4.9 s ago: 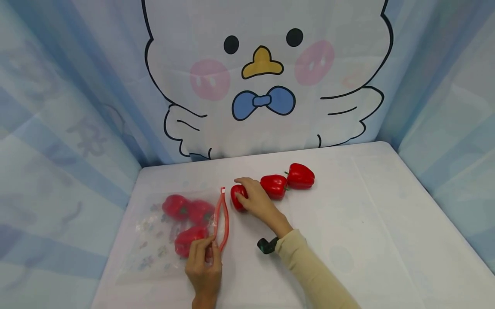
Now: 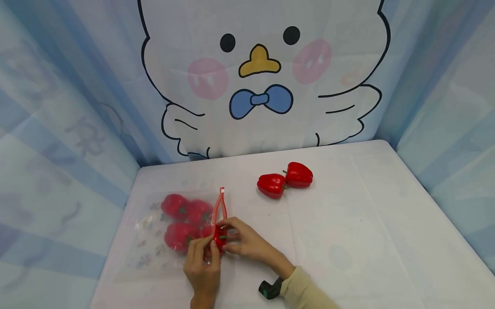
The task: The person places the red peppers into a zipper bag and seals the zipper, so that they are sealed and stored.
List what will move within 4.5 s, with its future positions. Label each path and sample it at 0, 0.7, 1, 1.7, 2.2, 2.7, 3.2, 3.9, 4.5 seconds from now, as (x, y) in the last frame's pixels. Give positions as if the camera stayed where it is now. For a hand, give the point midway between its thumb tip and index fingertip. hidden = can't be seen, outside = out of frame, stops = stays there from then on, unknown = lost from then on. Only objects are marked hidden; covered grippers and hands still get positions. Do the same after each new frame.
red bell pepper: (212, 238) (200, 237) (195, 239) (190, 241) stops
red bell pepper: (180, 236) (173, 235) (170, 235) stops
right hand: (222, 234) (214, 240) (211, 240) (210, 238) (225, 226) (247, 201) (273, 186) (280, 187) (281, 187)

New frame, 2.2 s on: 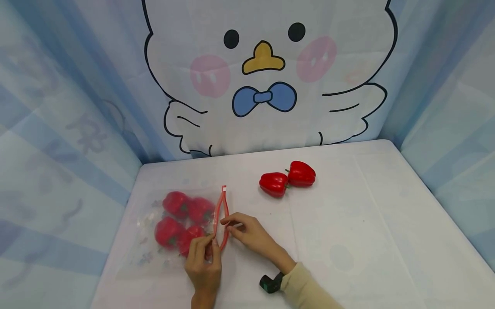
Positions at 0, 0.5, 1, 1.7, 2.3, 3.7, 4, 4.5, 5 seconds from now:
red bell pepper: (274, 184) (274, 184) (274, 184) (275, 183) (274, 182) (273, 181) (270, 184) (261, 202) (244, 222)
right hand: (227, 224) (249, 200) (276, 185) (282, 186) (284, 186) (281, 188) (280, 190) (273, 207) (258, 225)

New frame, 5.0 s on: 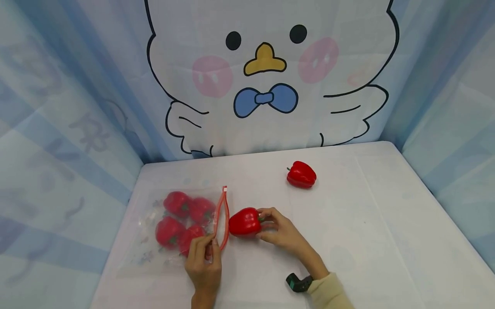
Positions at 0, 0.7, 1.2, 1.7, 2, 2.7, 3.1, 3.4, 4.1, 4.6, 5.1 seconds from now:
red bell pepper: (193, 239) (193, 239) (187, 242) (179, 242) (175, 243) (163, 245) (160, 247) (158, 248) stops
red bell pepper: (245, 222) (229, 234) (222, 236) (213, 236) (206, 237) (194, 241) (189, 244) (186, 245) (185, 244) stops
red bell pepper: (170, 232) (170, 232) (167, 231) (163, 228) (160, 225) (157, 221) stops
right hand: (258, 225) (239, 234) (231, 233) (224, 233) (218, 234) (213, 240) (210, 242) (206, 239) (209, 237) (220, 231) (248, 213)

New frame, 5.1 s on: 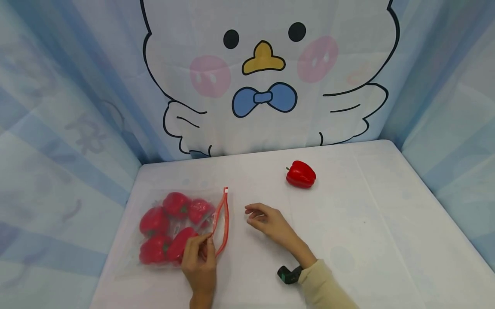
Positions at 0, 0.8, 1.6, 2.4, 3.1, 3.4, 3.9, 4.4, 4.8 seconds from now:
red bell pepper: (301, 174) (301, 174) (301, 174) (301, 174) (300, 176) (298, 176) (293, 178) (287, 181) (275, 191)
right hand: (248, 214) (291, 186) (319, 168) (316, 169) (309, 170) (306, 171) (301, 174) (296, 178) (285, 185)

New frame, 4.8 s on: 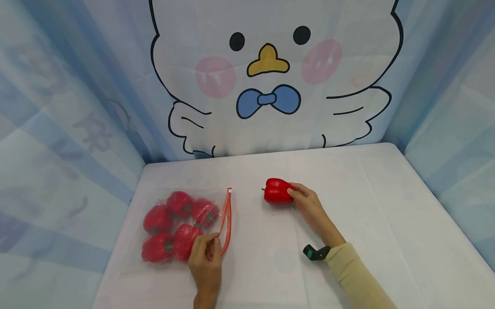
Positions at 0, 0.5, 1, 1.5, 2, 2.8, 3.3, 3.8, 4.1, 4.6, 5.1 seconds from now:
red bell pepper: (157, 247) (157, 247) (157, 247) (157, 247) (157, 247) (157, 247) (157, 247) (156, 248) (153, 247) (149, 247) (146, 247)
red bell pepper: (186, 242) (186, 242) (186, 242) (186, 242) (186, 242) (186, 242) (186, 242) (184, 242) (181, 240) (175, 239) (173, 238)
red bell pepper: (278, 191) (266, 205) (248, 224) (233, 232) (226, 234) (221, 234) (219, 235) (211, 234) (208, 233) (202, 232) (202, 235)
right hand: (288, 186) (274, 198) (254, 214) (237, 220) (229, 217) (228, 220) (228, 231) (222, 234) (218, 236) (216, 231) (221, 227)

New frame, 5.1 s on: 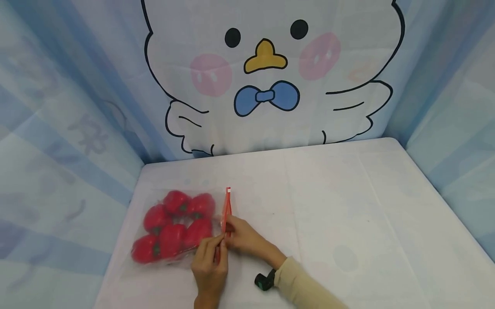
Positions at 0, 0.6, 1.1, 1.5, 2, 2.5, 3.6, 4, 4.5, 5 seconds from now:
left hand: (225, 237) (223, 232) (221, 200) (222, 184) (227, 183) (230, 187) stops
right hand: (221, 227) (233, 208) (237, 197) (236, 191) (233, 191) (232, 192) (230, 191) (229, 192) (230, 197) (230, 198)

